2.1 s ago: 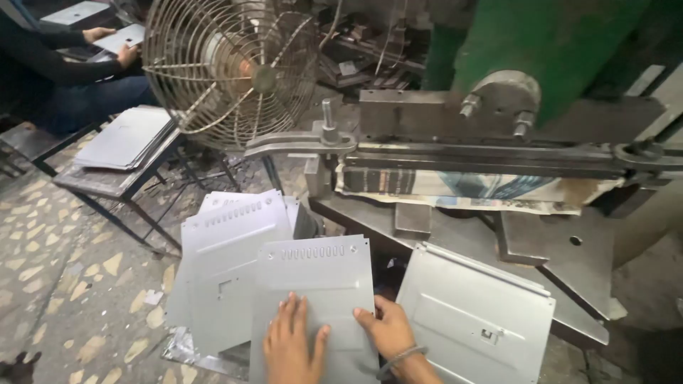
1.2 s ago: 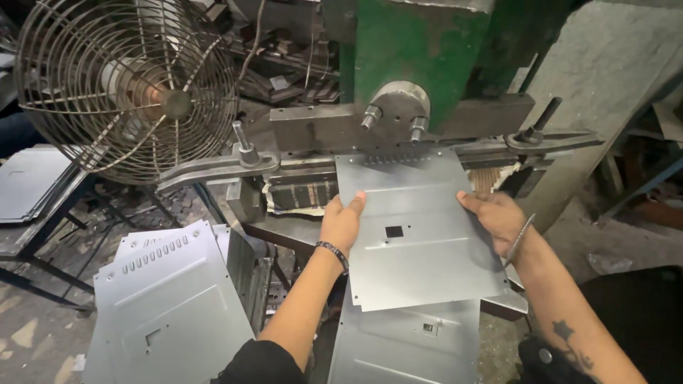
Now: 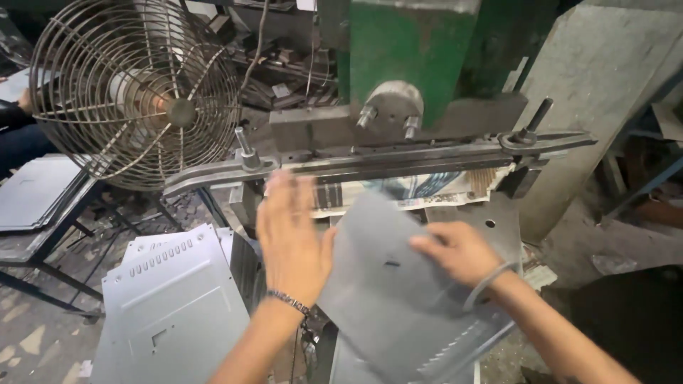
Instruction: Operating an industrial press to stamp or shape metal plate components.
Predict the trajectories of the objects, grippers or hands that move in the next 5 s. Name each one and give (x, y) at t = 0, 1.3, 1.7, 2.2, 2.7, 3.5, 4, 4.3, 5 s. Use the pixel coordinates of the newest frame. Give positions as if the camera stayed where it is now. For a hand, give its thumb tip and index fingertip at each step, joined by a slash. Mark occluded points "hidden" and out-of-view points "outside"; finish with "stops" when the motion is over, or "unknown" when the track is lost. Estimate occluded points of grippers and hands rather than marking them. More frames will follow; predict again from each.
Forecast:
grey vented metal plate: (411, 293) (414, 229) (416, 238) (414, 354) stops
grey vented metal plate: (176, 315) (176, 315) (176, 315) (159, 341) (259, 287) (408, 235) (407, 237) (410, 244) (415, 243)
left hand: (336, 224)/(303, 179) (352, 203)/(360, 220) (352, 228)/(357, 225) (165, 323)/(126, 314) (181, 329)/(190, 307) (352, 231)/(361, 236) (354, 233)/(360, 240) (385, 307)/(377, 284) (351, 246)/(348, 250)
right hand: (415, 243)/(419, 245) (455, 189)/(462, 198) (470, 217)/(465, 218) (480, 292)/(473, 291) (415, 275)/(399, 279) (457, 226)/(453, 234) (457, 229)/(453, 238) (426, 220)/(441, 175) (462, 224)/(454, 233)

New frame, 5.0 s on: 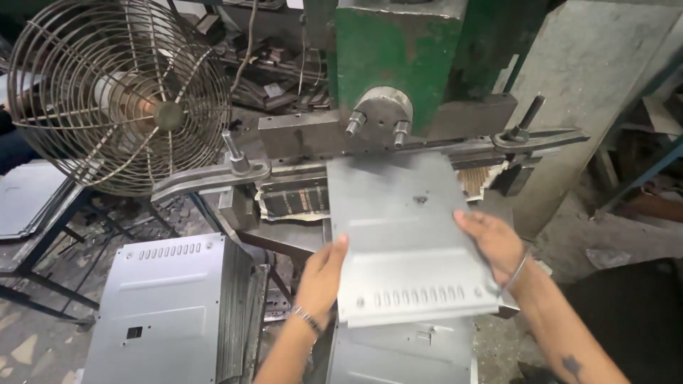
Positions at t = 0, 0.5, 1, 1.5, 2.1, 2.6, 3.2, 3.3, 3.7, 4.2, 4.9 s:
grey vented metal plate: (408, 237) (409, 227) (413, 228) (410, 257) (397, 340) stops
grey vented metal plate: (157, 317) (157, 317) (157, 317) (157, 317) (208, 323) (226, 325) (402, 228) (403, 227) (407, 229) (394, 271) (408, 226)
left hand: (345, 242)/(342, 246) (344, 223)/(356, 246) (345, 224)/(353, 253) (341, 255)/(338, 239) unknown
right hand: (455, 217)/(447, 226) (453, 199)/(442, 207) (455, 199)/(445, 208) (478, 243)/(479, 246) (480, 275)/(474, 275) (395, 287)/(384, 291) (456, 215)/(451, 225) (455, 216)/(451, 225) (454, 218)/(450, 228) (394, 252)/(390, 196) (457, 214)/(453, 219)

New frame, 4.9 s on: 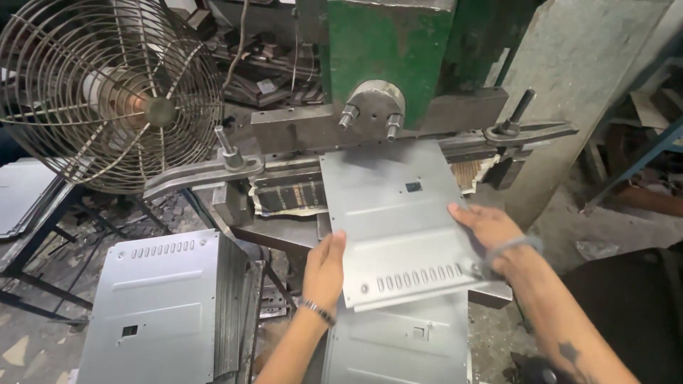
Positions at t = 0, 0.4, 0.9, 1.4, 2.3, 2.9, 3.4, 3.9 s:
grey vented metal plate: (403, 222) (404, 220) (405, 223) (405, 250) (401, 341) stops
grey vented metal plate: (153, 315) (153, 315) (153, 315) (153, 315) (178, 360) (403, 221) (405, 223) (401, 236)
left hand: (341, 236)/(351, 239) (340, 223)/(346, 242) (340, 223)/(347, 243) (344, 266)/(344, 251) outside (348, 211)/(353, 223) (347, 213)/(354, 218) (377, 290)/(372, 280)
right hand: (452, 210)/(449, 215) (450, 205)/(450, 213) (450, 204)/(453, 211) (464, 250)/(461, 253) (431, 288)/(423, 292) (446, 198)/(445, 206) (444, 200)/(440, 206) (422, 201)/(434, 166)

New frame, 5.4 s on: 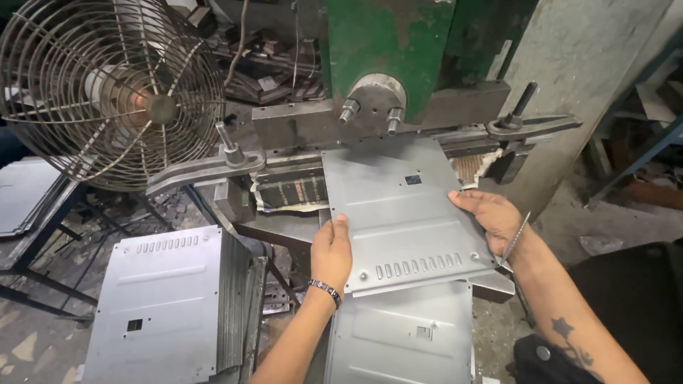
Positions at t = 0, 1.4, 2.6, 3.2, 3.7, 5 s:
grey vented metal plate: (403, 213) (398, 322) (400, 322) (392, 323) stops
grey vented metal plate: (157, 308) (157, 308) (157, 308) (157, 310) (204, 341) (400, 215)
left hand: (340, 216)/(346, 237) (339, 300)/(345, 310) (347, 272)/(340, 276) (107, 338)/(57, 352) (181, 373)/(171, 357) (354, 218)/(362, 220)
right hand: (454, 195)/(449, 202) (447, 309)/(450, 318) (450, 307)/(445, 320) (505, 308)/(513, 311) (408, 300)/(397, 300) (449, 205)/(443, 215)

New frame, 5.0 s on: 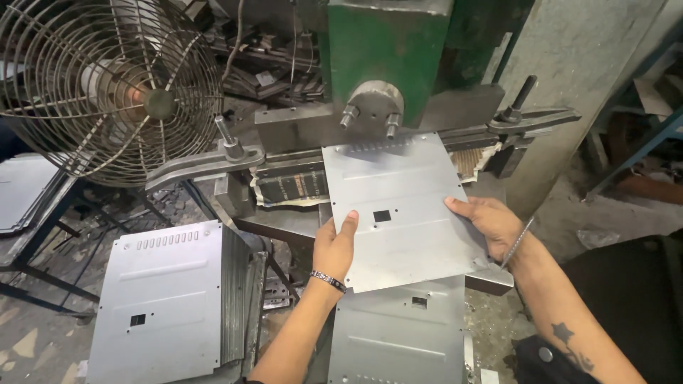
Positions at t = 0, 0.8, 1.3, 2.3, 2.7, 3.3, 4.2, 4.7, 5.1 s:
grey vented metal plate: (401, 211) (385, 303) (402, 207) (403, 208) (397, 270) (388, 313) (387, 328) stops
grey vented metal plate: (159, 303) (159, 303) (159, 303) (159, 303) (159, 303) (159, 303) (159, 303) (170, 335) (207, 324)
left hand: (353, 213)/(361, 215) (311, 238)/(307, 200) (354, 217)/(359, 213) (353, 222)/(356, 219) (347, 294)/(321, 260) (339, 306)/(324, 296) (75, 368)/outside (174, 363)/(122, 382) (195, 362)/(185, 338)
right hand: (448, 201)/(441, 210) (412, 286)/(419, 267) (451, 196)/(444, 204) (452, 198)/(443, 207) (457, 280)/(490, 257) (422, 315)/(461, 305) (450, 287)/(469, 270) (408, 299)/(421, 278) (388, 295)/(379, 286)

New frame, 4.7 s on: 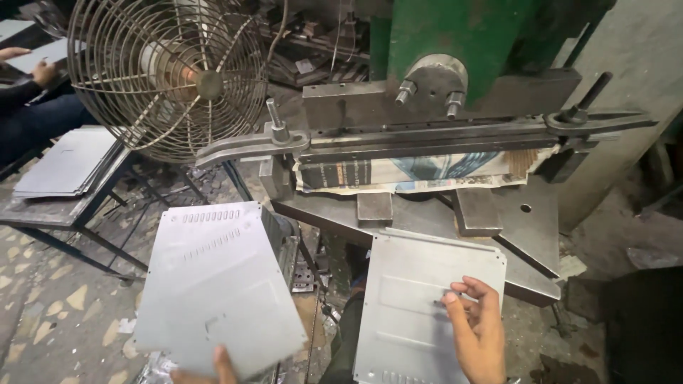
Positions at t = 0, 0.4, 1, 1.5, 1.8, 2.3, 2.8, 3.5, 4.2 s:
grey vented metal plate: (222, 309) (257, 303) (449, 207) (451, 207) (452, 208) (436, 259) (452, 212) (451, 206) (452, 215)
left hand: (212, 336)/(165, 347) (232, 337)/(224, 314) (394, 209)/(399, 223) (394, 208)/(400, 223) (393, 215)/(399, 226) (369, 272)/(363, 252) (389, 224)/(386, 227) (391, 217)/(396, 215) (400, 243)/(395, 228)
right hand: (450, 300)/(465, 281) (432, 294)/(421, 284) (503, 200)/(508, 206) (503, 199)/(510, 207) (501, 201)/(505, 203) (472, 237)/(475, 181) (500, 214)/(494, 222) (501, 205)/(498, 218) (506, 223)/(509, 231)

